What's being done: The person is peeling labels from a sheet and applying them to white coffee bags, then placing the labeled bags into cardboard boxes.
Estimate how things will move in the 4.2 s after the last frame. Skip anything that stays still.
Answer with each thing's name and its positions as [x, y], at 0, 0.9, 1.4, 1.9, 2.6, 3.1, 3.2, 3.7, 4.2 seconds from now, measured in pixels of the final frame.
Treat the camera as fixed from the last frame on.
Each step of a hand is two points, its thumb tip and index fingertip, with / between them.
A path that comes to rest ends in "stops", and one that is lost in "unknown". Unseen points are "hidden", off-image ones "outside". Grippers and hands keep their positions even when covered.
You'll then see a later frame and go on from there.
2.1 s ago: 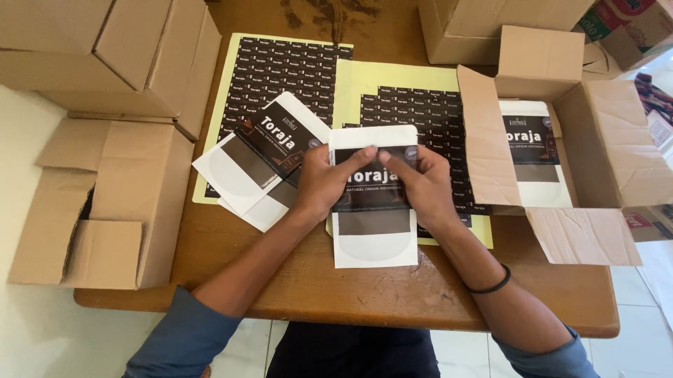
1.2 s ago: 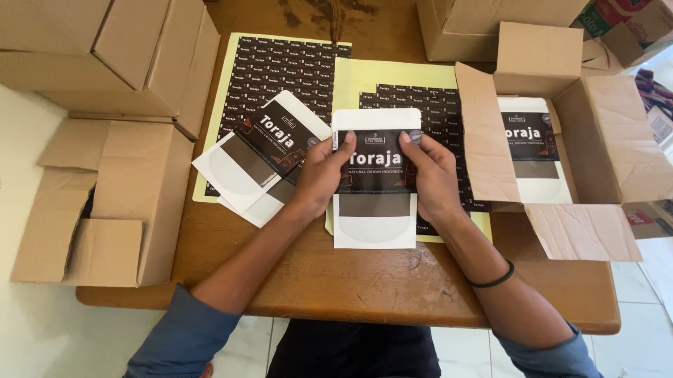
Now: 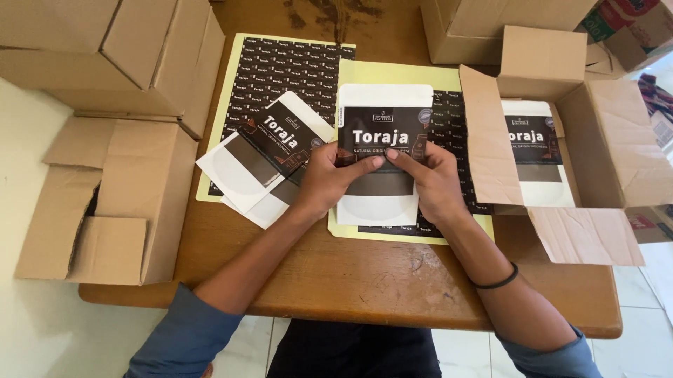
white Toraja coffee bag: [382, 155] [383, 138] [380, 140] [379, 133] [380, 122] [391, 101] [386, 108] [376, 110] [382, 96]
left hand: [382, 157]/[372, 157] [359, 144]/[360, 144] [377, 154]/[372, 156] [388, 156]/[373, 147] [380, 153]/[372, 145] [326, 135]/[321, 108] [327, 139]/[320, 110] [384, 154]/[371, 141] [372, 142]/[366, 142]
right hand: [382, 147]/[385, 145] [391, 139]/[388, 142] [377, 154]/[384, 144] [391, 143]/[391, 133] [399, 144]/[403, 128] [428, 133]/[411, 126] [423, 136]/[406, 130] [391, 146]/[396, 131] [417, 135]/[404, 126]

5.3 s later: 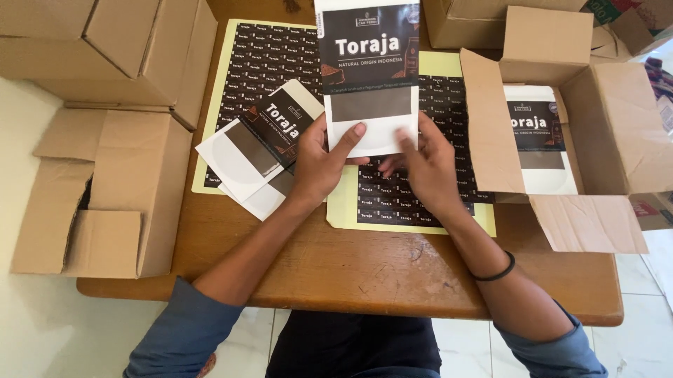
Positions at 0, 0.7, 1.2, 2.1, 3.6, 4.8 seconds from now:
white Toraja coffee bag: [370, 71] [361, 68] [369, 64] [374, 93] [375, 127] [372, 132]
left hand: [362, 122]/[357, 119] [354, 118]/[348, 113] [364, 132]/[351, 115] [356, 139]/[355, 137] [372, 166]/[365, 167] [331, 145]/[342, 169]
right hand: [401, 133]/[400, 105] [412, 144]/[414, 104] [390, 138]/[389, 127] [385, 152]/[397, 127] [388, 167]/[391, 155] [398, 152]/[388, 148]

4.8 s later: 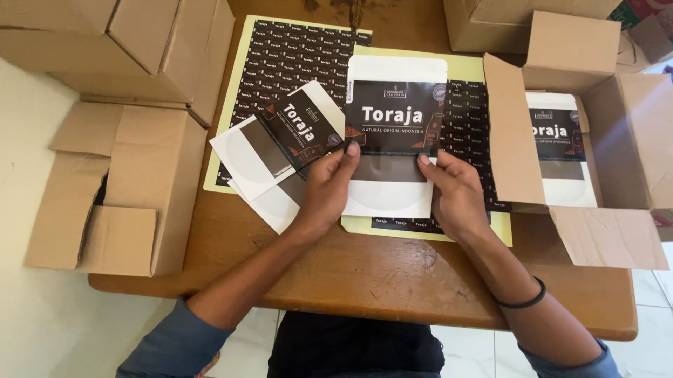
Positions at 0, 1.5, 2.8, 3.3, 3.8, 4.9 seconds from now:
white Toraja coffee bag: [392, 138] [394, 127] [425, 110] [401, 129] [394, 151] [397, 193]
left hand: [350, 149]/[360, 173] [347, 145]/[358, 165] [419, 144]/[393, 95] [380, 142]/[378, 119] [400, 147]/[385, 149] [406, 159]/[391, 158]
right hand: [417, 159]/[407, 153] [436, 146]/[416, 142] [424, 169]/[432, 134] [413, 177]/[438, 124] [420, 153]/[422, 140] [411, 154]/[415, 148]

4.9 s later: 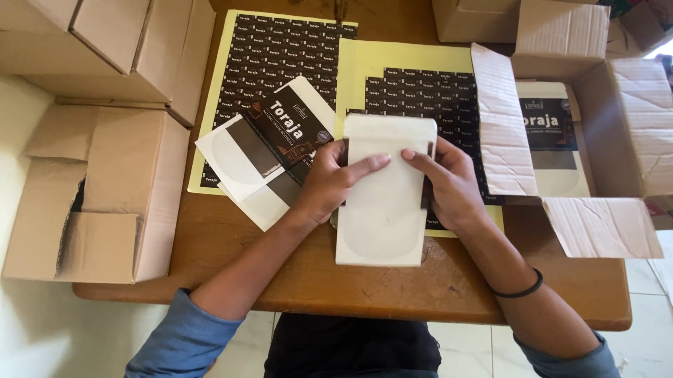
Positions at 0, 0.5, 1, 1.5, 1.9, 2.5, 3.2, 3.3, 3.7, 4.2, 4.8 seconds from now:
white Toraja coffee bag: [385, 190] [388, 207] [388, 212] [390, 212] [392, 213] [389, 214] [384, 209] [384, 210] [383, 206] [386, 201] [387, 197]
left hand: [391, 156]/[378, 155] [390, 150]/[380, 157] [381, 157]/[371, 164] [390, 160]/[378, 165] [394, 156]/[382, 160] [395, 157]/[383, 158] [383, 150]/[374, 153] [388, 151]/[379, 152] [385, 148]/[376, 151] [383, 146]/[374, 147] [363, 138]/[365, 155]
right hand: [398, 150]/[402, 143] [390, 155]/[397, 157] [390, 156]/[398, 162] [393, 155]/[402, 163] [393, 155]/[401, 161] [392, 158]/[401, 161] [398, 154]/[403, 151] [401, 154]/[404, 152] [406, 150]/[411, 156] [413, 146]/[417, 152] [424, 139]/[416, 142]

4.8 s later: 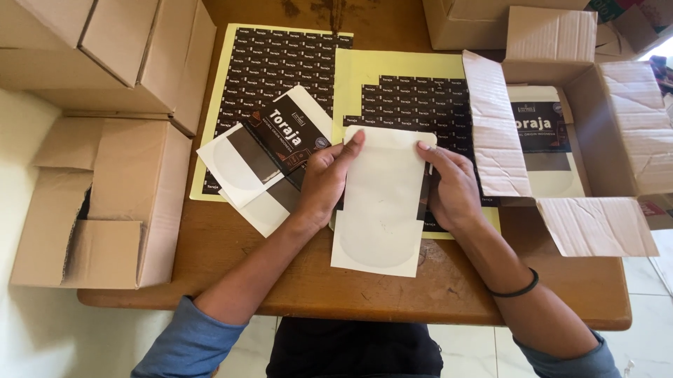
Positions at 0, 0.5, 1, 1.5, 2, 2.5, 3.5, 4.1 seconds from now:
white Toraja coffee bag: [383, 201] [381, 205] [385, 211] [385, 212] [385, 215] [387, 218] [381, 205] [379, 193]
left hand: [358, 144]/[361, 160] [350, 136]/[351, 178] [347, 137]/[347, 175] [342, 141]/[353, 176] [357, 147]/[359, 181] [369, 154]/[364, 185] [372, 150]/[362, 158] [349, 144]/[354, 163]
right hand: [417, 144]/[410, 146] [417, 135]/[399, 154] [416, 146]/[414, 179] [413, 144]/[408, 175] [410, 150]/[405, 177] [400, 150]/[400, 177] [408, 148]/[411, 164] [427, 147]/[414, 155]

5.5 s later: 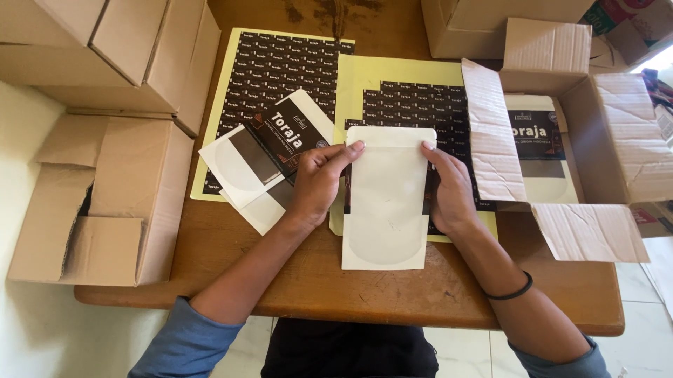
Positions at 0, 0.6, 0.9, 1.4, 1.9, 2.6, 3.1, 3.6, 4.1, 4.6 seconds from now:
white Toraja coffee bag: [388, 197] [392, 205] [389, 207] [385, 210] [382, 209] [386, 213] [386, 212] [385, 210] [393, 212] [390, 219]
left hand: [358, 146]/[364, 150] [368, 153]/[370, 159] [368, 161]/[366, 162] [382, 162]/[376, 158] [415, 348]/[390, 303] [383, 170]/[381, 135] [413, 226]/[399, 180] [379, 156]/[345, 100] [403, 163]/[390, 170] [388, 166]/[381, 176]
right hand: [421, 145]/[415, 151] [427, 148]/[419, 156] [415, 143]/[403, 154] [399, 155]/[398, 166] [399, 159]/[401, 167] [401, 155]/[405, 163] [398, 158]/[401, 164] [407, 156]/[403, 161] [401, 154]/[405, 164] [393, 165]/[400, 170]

